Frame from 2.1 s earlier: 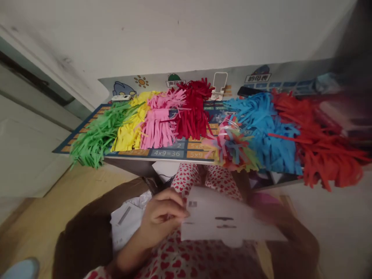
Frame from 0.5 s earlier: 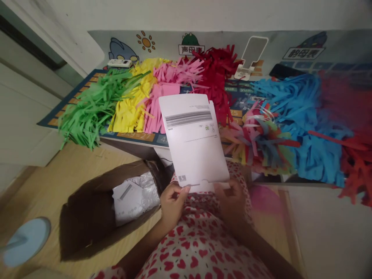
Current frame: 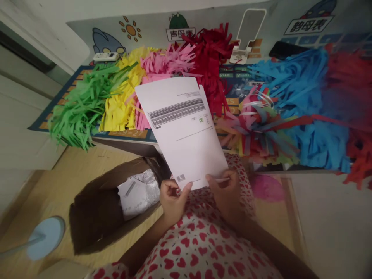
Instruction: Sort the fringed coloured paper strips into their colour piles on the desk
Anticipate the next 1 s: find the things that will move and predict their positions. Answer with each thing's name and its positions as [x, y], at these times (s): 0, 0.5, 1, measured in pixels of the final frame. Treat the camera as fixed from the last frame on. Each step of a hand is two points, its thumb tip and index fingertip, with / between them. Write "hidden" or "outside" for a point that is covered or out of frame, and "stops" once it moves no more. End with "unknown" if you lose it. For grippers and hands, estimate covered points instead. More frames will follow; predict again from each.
white printed packaging card: [184, 132] [178, 136] [185, 140]
left hand: [188, 183]/[177, 188] [186, 184]/[188, 184] [195, 182]/[188, 181]

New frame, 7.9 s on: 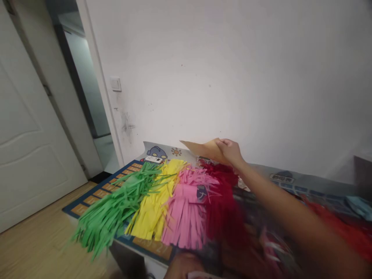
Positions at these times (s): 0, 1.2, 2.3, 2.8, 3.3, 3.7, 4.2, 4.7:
tan kraft paper sheet: [206, 151] outside outside outside outside outside outside outside

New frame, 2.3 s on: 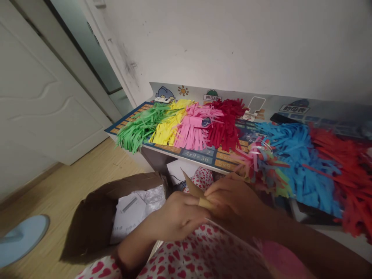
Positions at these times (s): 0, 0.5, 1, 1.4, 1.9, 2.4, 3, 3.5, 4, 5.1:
white printed packaging card: hidden hidden [233, 245] [232, 243] [233, 232] [235, 229] [218, 207] [217, 207] [216, 208] [207, 202]
tan kraft paper sheet: [198, 194] [196, 186] [197, 181] [196, 185] [197, 189] [209, 194] [212, 153] [216, 153] [215, 154] [199, 152]
left hand: [206, 220]/[208, 223] [204, 214]/[209, 215] [204, 215]/[213, 214] [206, 216]/[213, 216] [209, 217]/[212, 217] [213, 210]/[212, 216] [212, 167]/[212, 165] [212, 170]/[213, 168] [212, 171]/[214, 170] [201, 169]/[198, 167]

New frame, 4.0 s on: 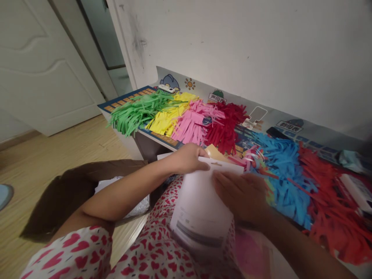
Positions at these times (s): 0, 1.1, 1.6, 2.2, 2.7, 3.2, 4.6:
white printed packaging card: [203, 205] [196, 198] [243, 143] [234, 136] stops
tan kraft paper sheet: [214, 153] [198, 148] [182, 89] [200, 94] [226, 201] [223, 208] [229, 204]
left hand: [208, 168]/[210, 168] [198, 165]/[194, 162] [135, 71]/[142, 75] [173, 89]/[164, 63] [194, 201]/[200, 191] [208, 211]/[215, 202] [215, 202]/[225, 180]
right hand: [221, 187]/[212, 179] [218, 170]/[216, 168] [290, 114]/[284, 115] [264, 97]/[274, 90] [258, 222]/[253, 207] [253, 222]/[247, 217] [230, 212]/[220, 194]

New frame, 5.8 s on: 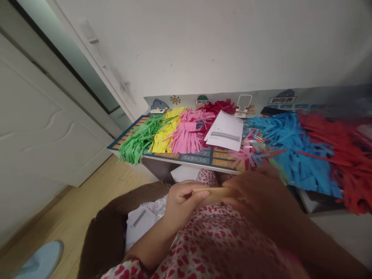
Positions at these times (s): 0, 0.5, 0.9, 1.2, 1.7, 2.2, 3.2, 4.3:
tan kraft paper sheet: [215, 195] [221, 199] [222, 203] [213, 198] [214, 198] [216, 198] [215, 201] [218, 200]
left hand: [208, 192]/[210, 190] [197, 187]/[200, 188] [202, 188]/[204, 187] [207, 192]/[211, 192] [211, 196]/[212, 198] [199, 191]/[202, 193] [218, 203]/[220, 197] [217, 199]/[219, 196]

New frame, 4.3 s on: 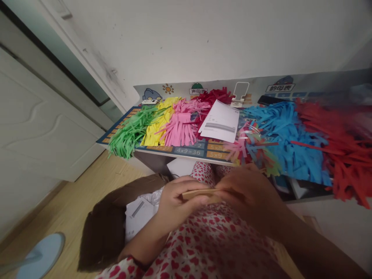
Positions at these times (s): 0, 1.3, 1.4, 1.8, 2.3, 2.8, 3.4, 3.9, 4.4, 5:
left hand: [207, 194]/[210, 191] [196, 193]/[202, 190] [197, 193]/[202, 191] [196, 192]/[202, 190] [187, 188]/[193, 187] [191, 193]/[198, 191] [196, 187]/[197, 190] [197, 186]/[197, 189] [196, 183]/[195, 186] [192, 185]/[193, 187]
right hand: [215, 191]/[217, 195] [223, 191]/[215, 197] [225, 192]/[218, 199] [224, 192]/[229, 196] [230, 189]/[230, 191] [230, 191]/[233, 197] [241, 194]/[232, 198] [227, 185]/[223, 188] [229, 191]/[220, 183] [231, 185]/[230, 191]

